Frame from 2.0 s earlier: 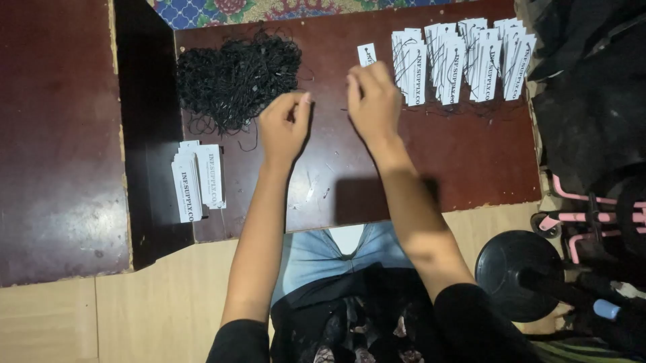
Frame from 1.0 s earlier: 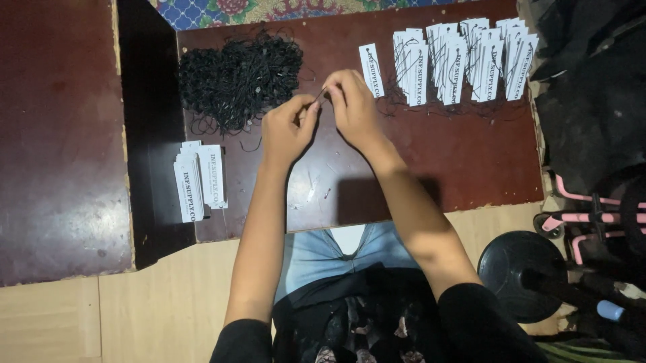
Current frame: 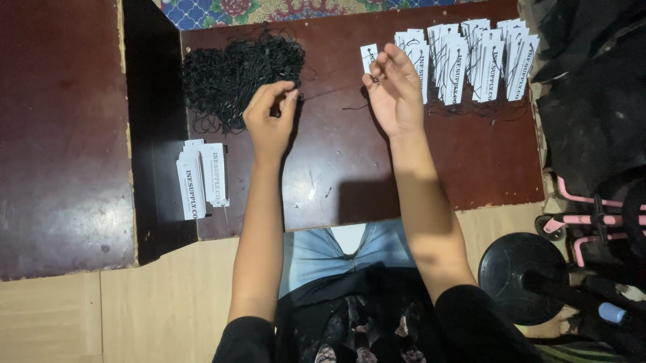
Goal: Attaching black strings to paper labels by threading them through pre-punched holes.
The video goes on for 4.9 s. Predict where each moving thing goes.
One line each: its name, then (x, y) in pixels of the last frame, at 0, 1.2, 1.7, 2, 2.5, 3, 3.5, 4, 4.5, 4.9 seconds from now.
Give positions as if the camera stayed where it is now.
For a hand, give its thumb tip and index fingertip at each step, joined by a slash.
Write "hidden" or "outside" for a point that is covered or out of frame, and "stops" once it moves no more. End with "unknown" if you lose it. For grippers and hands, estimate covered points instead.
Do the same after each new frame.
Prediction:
white paper label: (213, 172) (213, 172) (213, 172) (213, 172) (216, 169) (232, 144) (321, 123) (314, 128) stops
thin black string: (333, 91) (340, 115) (341, 115) (341, 115) (341, 115) (340, 116) (343, 131) stops
left hand: (292, 90)/(293, 85) (228, 155)/(231, 132) (195, 135)/(200, 133) (192, 139)/(201, 141) (193, 127)/(202, 135) (235, 114)/(245, 110) (318, 98)/(310, 88) stops
right hand: (386, 65)/(388, 48) (340, 78)/(335, 77) (341, 79)/(335, 78) (342, 78)/(336, 78) (340, 80)/(335, 77) (337, 81)/(331, 78) (315, 103)/(310, 96) (318, 105)/(310, 100) (320, 105)/(316, 94) (325, 99)/(323, 87)

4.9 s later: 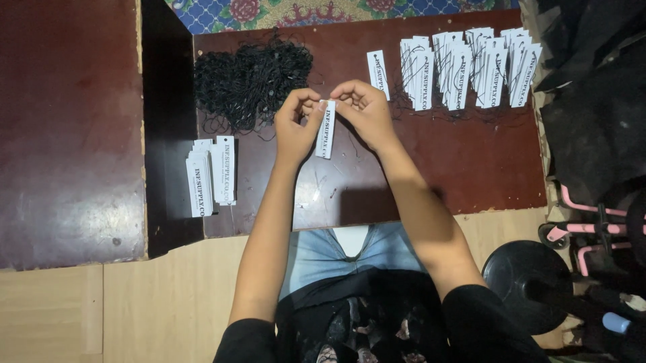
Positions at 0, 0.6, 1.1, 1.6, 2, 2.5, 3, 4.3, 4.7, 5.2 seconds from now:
white paper label: (326, 129) (328, 116) (327, 113) (322, 113) (339, 97) (391, 65) (344, 98) (329, 87) (348, 86) (385, 68)
thin black string: (348, 131) (350, 132) (350, 132) (349, 131) (345, 106) (361, 98) (353, 110) (336, 109) (356, 114) (377, 105)
left hand: (324, 102)/(319, 95) (327, 102)/(329, 99) (320, 103)/(324, 105) (305, 100)/(311, 113) (301, 103)/(310, 109) (313, 106)/(308, 126) (331, 110)/(330, 100) (326, 103)/(322, 103) (337, 111)/(332, 105) (327, 108)/(329, 112)
right hand: (333, 102)/(331, 91) (332, 101)/(331, 92) (334, 102)/(328, 96) (329, 105)/(328, 96) (366, 81)/(366, 75) (424, 61)/(427, 57) (371, 79)/(365, 70) (334, 96)/(339, 82) (353, 85)/(355, 81) (392, 72)/(394, 66)

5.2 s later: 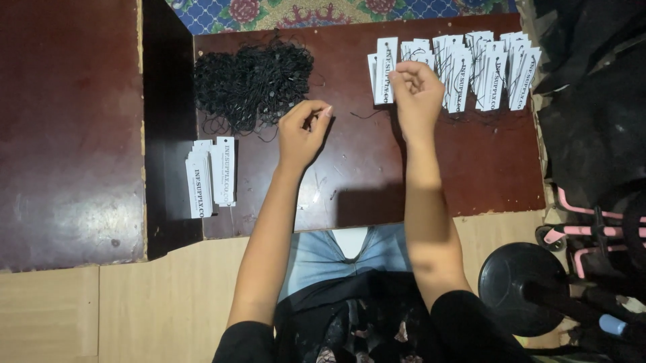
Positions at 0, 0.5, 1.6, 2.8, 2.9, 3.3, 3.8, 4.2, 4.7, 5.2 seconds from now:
thin black string: (378, 107) (374, 107) (382, 86) stops
thin black string: hidden hidden (299, 112) (300, 110) (300, 110) (306, 109) (320, 104) (333, 94) (340, 95) (332, 99)
left hand: (328, 110)/(329, 114) (330, 110)/(330, 116) (267, 109)/(278, 86) (280, 106)/(291, 115) (281, 106)/(293, 114) (279, 105)/(294, 108) (308, 111)/(318, 104) (287, 97)/(292, 89) (290, 93)/(291, 91) (283, 96)/(289, 91)
right hand: (392, 75)/(394, 69) (387, 81)/(385, 80) (310, 120)/(303, 115) (310, 116)/(306, 111) (309, 117)/(308, 113) (314, 114)/(314, 109) (324, 104)/(325, 105) (369, 91)/(367, 92) (399, 83)/(398, 80) (378, 88)/(374, 86)

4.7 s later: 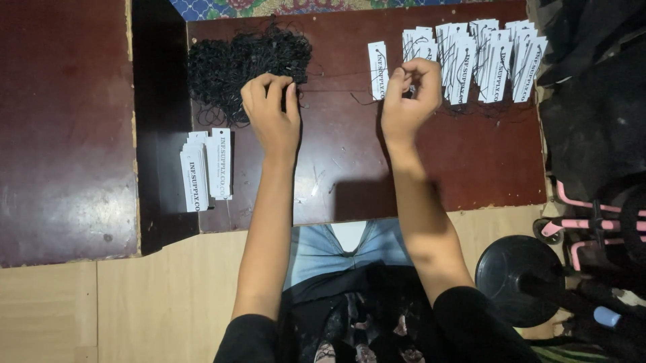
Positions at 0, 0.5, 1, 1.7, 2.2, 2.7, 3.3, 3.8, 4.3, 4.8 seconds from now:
thin black string: (341, 86) (332, 90) (332, 87) (318, 102) (331, 94) (328, 103) (329, 102) (327, 95) (322, 101) (323, 104)
left hand: (289, 84)/(290, 82) (282, 87)/(288, 82) (275, 93)/(282, 94) (318, 98)/(315, 110) (302, 88)/(305, 101) (326, 103)/(325, 104) (324, 102)/(323, 108) (317, 95)/(319, 102) (321, 102)/(319, 105) (218, 123)/(223, 118)
right hand: (402, 73)/(401, 71) (380, 79)/(376, 77) (380, 75)/(375, 72) (320, 104)/(316, 98) (339, 88)/(338, 83) (332, 93)/(330, 90) (333, 92)/(331, 90) (331, 97)/(329, 69) (324, 99)/(319, 99) (324, 100)/(320, 98)

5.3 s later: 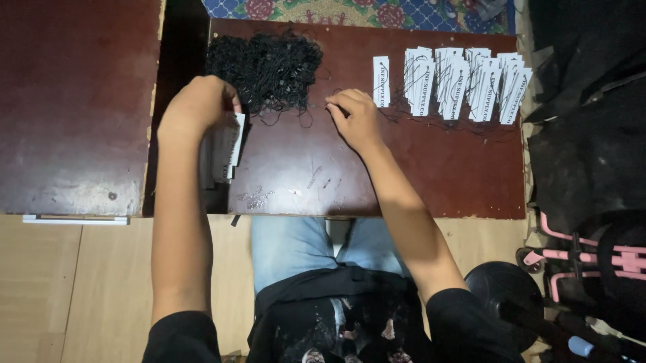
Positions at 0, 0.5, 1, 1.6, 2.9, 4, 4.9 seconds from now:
white paper label: (234, 139) (323, 112) (327, 117) (322, 121) (367, 83) (348, 89) (389, 73)
thin black string: (327, 106) (330, 101) (336, 98) (335, 96) (359, 98) (350, 108) (374, 104)
left hand: (232, 124)/(237, 113) (320, 96)/(324, 94) (328, 97)/(323, 82) (329, 94)/(325, 91) (326, 105)/(314, 120) (339, 99)/(340, 101) (331, 95)/(333, 103)
right hand: (330, 103)/(325, 102) (329, 102)/(324, 99) (335, 96)/(324, 94) (335, 100)/(323, 99) (394, 70)/(388, 70) (358, 84)/(357, 66) (401, 80)/(391, 79)

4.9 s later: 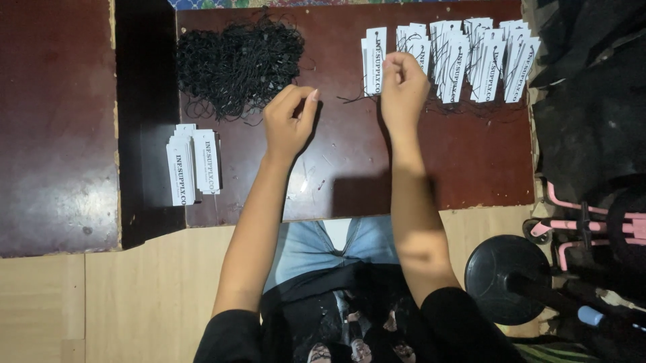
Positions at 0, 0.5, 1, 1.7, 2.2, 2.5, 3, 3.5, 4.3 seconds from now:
thin black string: hidden hidden (300, 100) (307, 89) (336, 82) (342, 81) (291, 108) (307, 126) (308, 107)
left hand: (313, 92)/(317, 100) (305, 87)/(309, 96) (277, 72)/(284, 74) (283, 78)/(283, 63) (307, 88)/(308, 94) (295, 85)/(294, 99) (243, 73)/(252, 98) (277, 78)/(278, 111) (309, 87)/(296, 115)
right hand: (391, 65)/(381, 65) (385, 65)/(386, 55) (304, 104)/(303, 97) (321, 89)/(319, 91) (366, 65)/(361, 65) (395, 62)/(389, 58) (342, 100)/(340, 101) (341, 102)/(340, 96) (309, 106)/(307, 94)

